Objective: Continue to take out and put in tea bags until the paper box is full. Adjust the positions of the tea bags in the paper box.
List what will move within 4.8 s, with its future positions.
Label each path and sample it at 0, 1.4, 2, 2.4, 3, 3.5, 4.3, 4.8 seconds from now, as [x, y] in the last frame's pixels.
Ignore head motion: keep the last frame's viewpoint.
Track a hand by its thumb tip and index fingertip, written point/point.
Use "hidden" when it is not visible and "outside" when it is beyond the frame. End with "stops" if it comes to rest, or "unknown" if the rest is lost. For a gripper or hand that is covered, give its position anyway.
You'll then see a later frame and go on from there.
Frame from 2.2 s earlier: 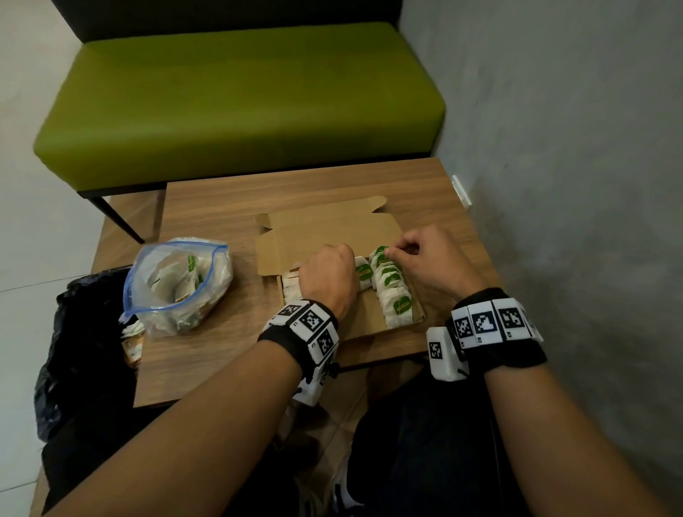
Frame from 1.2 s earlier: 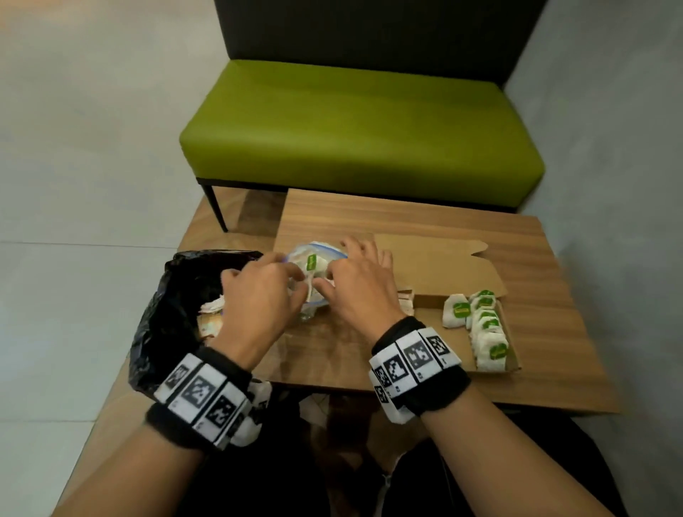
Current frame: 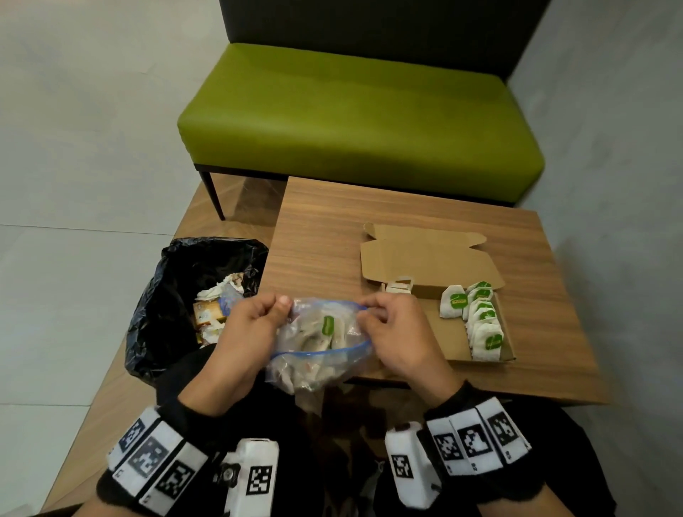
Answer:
clear zip bag of tea bags: [318, 343] [411, 455] [414, 411] [443, 441] [434, 432] [445, 479] [431, 427] [435, 446]
left hand: [288, 293]/[297, 320] [400, 360]/[388, 387] [371, 349]/[389, 367] [421, 367]/[423, 349] [384, 347]/[376, 396] [433, 427]/[419, 420] [397, 388]/[376, 379] [409, 379]/[400, 404]
right hand: [359, 311]/[351, 309] [416, 365]/[408, 379] [452, 377]/[437, 372] [455, 386]/[448, 405] [447, 395]/[439, 416] [446, 402]/[461, 435] [459, 393]/[442, 402] [440, 410]/[440, 373]

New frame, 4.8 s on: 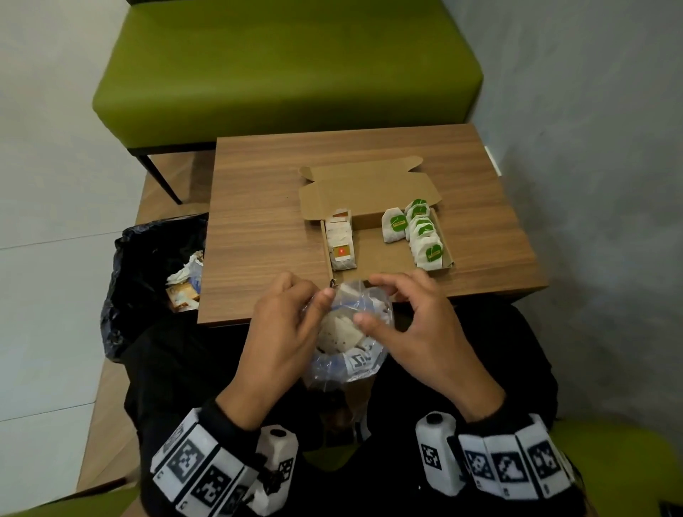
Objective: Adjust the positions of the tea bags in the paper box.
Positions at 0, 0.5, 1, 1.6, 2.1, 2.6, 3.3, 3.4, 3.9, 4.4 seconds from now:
clear zip bag of tea bags: [348, 336] [351, 341] [349, 332] [335, 304] [295, 281] [234, 243] [229, 228] [228, 228] [238, 238] [247, 237]
left hand: [330, 290]/[328, 315] [325, 292]/[331, 297] [336, 290]/[333, 301] [284, 320]/[308, 285] [289, 295]/[287, 256] [259, 281]/[240, 221] [253, 274]/[242, 216] [252, 275]/[241, 219] [266, 279]/[249, 222] [265, 276]/[251, 221]
right hand: [358, 309]/[364, 281] [375, 283]/[366, 308] [355, 296]/[359, 282] [388, 300]/[360, 304] [341, 300]/[319, 255] [274, 278]/[269, 240] [267, 256]/[272, 252] [264, 263]/[268, 250] [273, 282]/[274, 265] [277, 255]/[284, 260]

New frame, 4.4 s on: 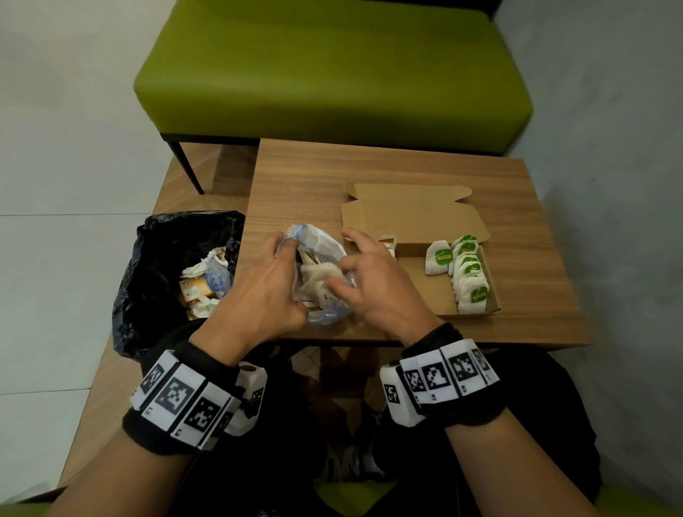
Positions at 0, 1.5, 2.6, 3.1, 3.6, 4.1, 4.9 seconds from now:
clear zip bag of tea bags: [318, 273] [324, 241] stops
tea bag with orange tag: hidden [395, 305] [434, 264] [399, 276] [378, 249] [395, 293] [414, 269]
tea bag with orange tag: [318, 281] [371, 296] [348, 283] [366, 285] [348, 265] [365, 305] [355, 295]
left hand: [308, 301]/[299, 239] [382, 287]/[396, 288] [358, 276]/[365, 266] [382, 279]/[387, 279] [358, 257]/[370, 258] [378, 302]/[385, 305] [364, 288]/[376, 282]
right hand: [324, 280]/[329, 285] [417, 268]/[404, 294] [437, 281]/[438, 276] [412, 294]/[413, 274] [370, 322]/[359, 315] [403, 295]/[401, 291] [418, 278]/[424, 271]

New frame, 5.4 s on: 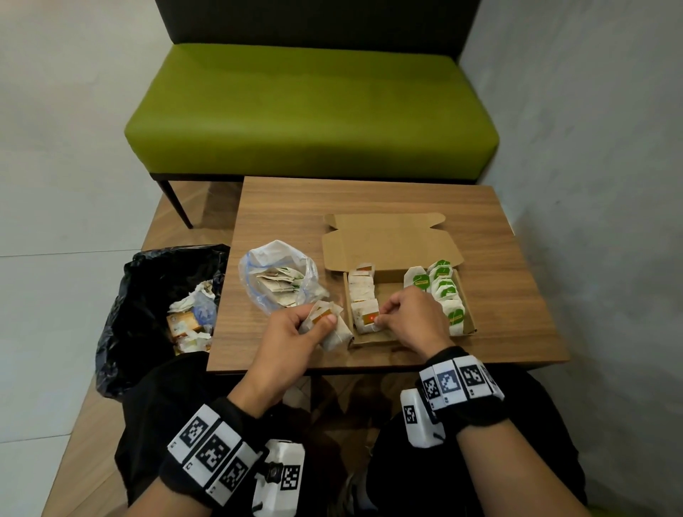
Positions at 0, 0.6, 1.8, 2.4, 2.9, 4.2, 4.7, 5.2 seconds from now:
tea bag with orange tag: hidden [362, 333] [391, 322] [364, 315] [364, 309] hidden hidden hidden
tea bag with orange tag: [328, 324] [343, 321] [320, 321] [325, 323] [344, 328] [373, 321] [365, 319] [366, 319]
left hand: [332, 315]/[343, 316] [356, 322]/[353, 308] [327, 317]/[327, 310] [332, 320]/[331, 315] [351, 326]/[352, 319] [353, 328]/[355, 323] stops
right hand: [372, 319]/[380, 318] [363, 320]/[365, 318] [392, 319]/[393, 315] [370, 320]/[379, 316] [374, 300]/[379, 297] [377, 319]/[378, 313] [363, 318]/[366, 310] [356, 323]/[361, 309]

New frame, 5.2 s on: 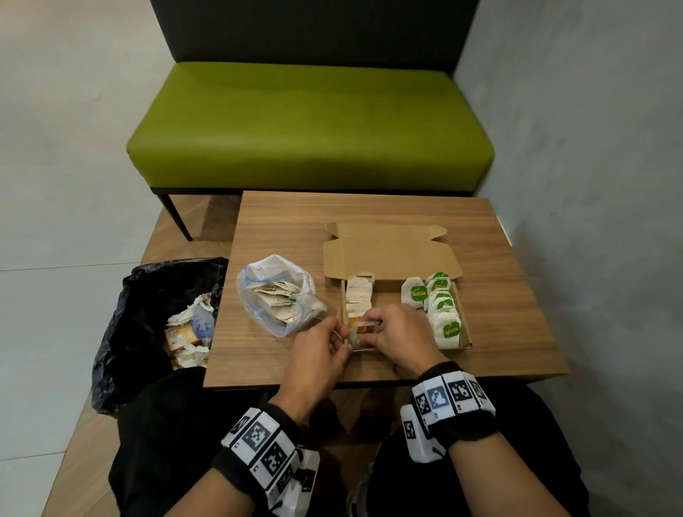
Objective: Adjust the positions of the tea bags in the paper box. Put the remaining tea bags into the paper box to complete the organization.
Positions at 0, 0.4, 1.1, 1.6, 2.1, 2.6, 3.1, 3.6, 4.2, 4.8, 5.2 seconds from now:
clear zip bag of tea bags: [279, 295] [279, 295] [279, 295] [279, 295] [279, 295] [279, 295] [279, 295] [276, 297] [275, 309] [287, 306] [289, 310]
small bunch of white tea bags: hidden hidden hidden hidden hidden hidden hidden hidden hidden [284, 302] [304, 303]
left hand: [351, 344]/[351, 339] [351, 345]/[350, 339] [352, 344]/[353, 307] [351, 343]/[354, 306] [349, 342]/[354, 308] [350, 341]/[352, 305] [301, 308]/[306, 314] [266, 301]/[273, 289] [270, 329]/[270, 289] [281, 326]/[269, 284] [263, 284]/[268, 280]
right hand: [354, 337]/[359, 322] [371, 332]/[374, 332] [360, 345]/[366, 322] [361, 312]/[383, 280] [356, 308]/[370, 278] [363, 318]/[373, 286] [369, 305]/[366, 277] [292, 298]/[302, 300] [285, 295]/[296, 283] [300, 301]/[300, 293] [326, 296]/[322, 287]

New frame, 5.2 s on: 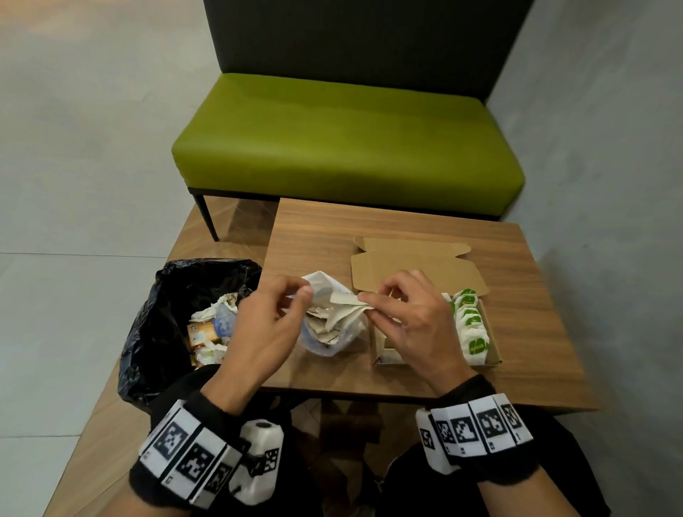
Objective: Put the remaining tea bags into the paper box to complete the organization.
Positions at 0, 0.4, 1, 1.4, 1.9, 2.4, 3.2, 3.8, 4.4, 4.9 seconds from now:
tea bag with green tag: hidden hidden [389, 311] [400, 315] [465, 308] [446, 318] [455, 309] [472, 303] stops
tea bag with green tag: hidden hidden hidden [372, 307] [377, 316] [385, 324] [418, 327] [443, 329] [460, 335] [480, 365]
small bunch of white tea bags: [346, 310] [365, 330] [375, 329] [375, 329] [376, 330] [383, 337] [416, 338] [430, 321] [420, 317] [447, 346]
left hand: [309, 288]/[313, 284] [382, 334]/[389, 317] [370, 316]/[374, 311] [372, 315]/[369, 306] [374, 319]/[371, 311] [382, 324]/[379, 314] [417, 323]/[412, 321] [436, 323]/[425, 325] [411, 313]/[420, 316] [460, 329]/[474, 348]
right hand: [368, 305]/[363, 296] [382, 323]/[374, 321] [389, 313]/[395, 297] [396, 312]/[397, 285] [455, 304]/[462, 303] [440, 310]/[445, 309] [455, 292]/[450, 287] [448, 318]/[448, 314] [474, 328]/[467, 322] [475, 333]/[458, 320]

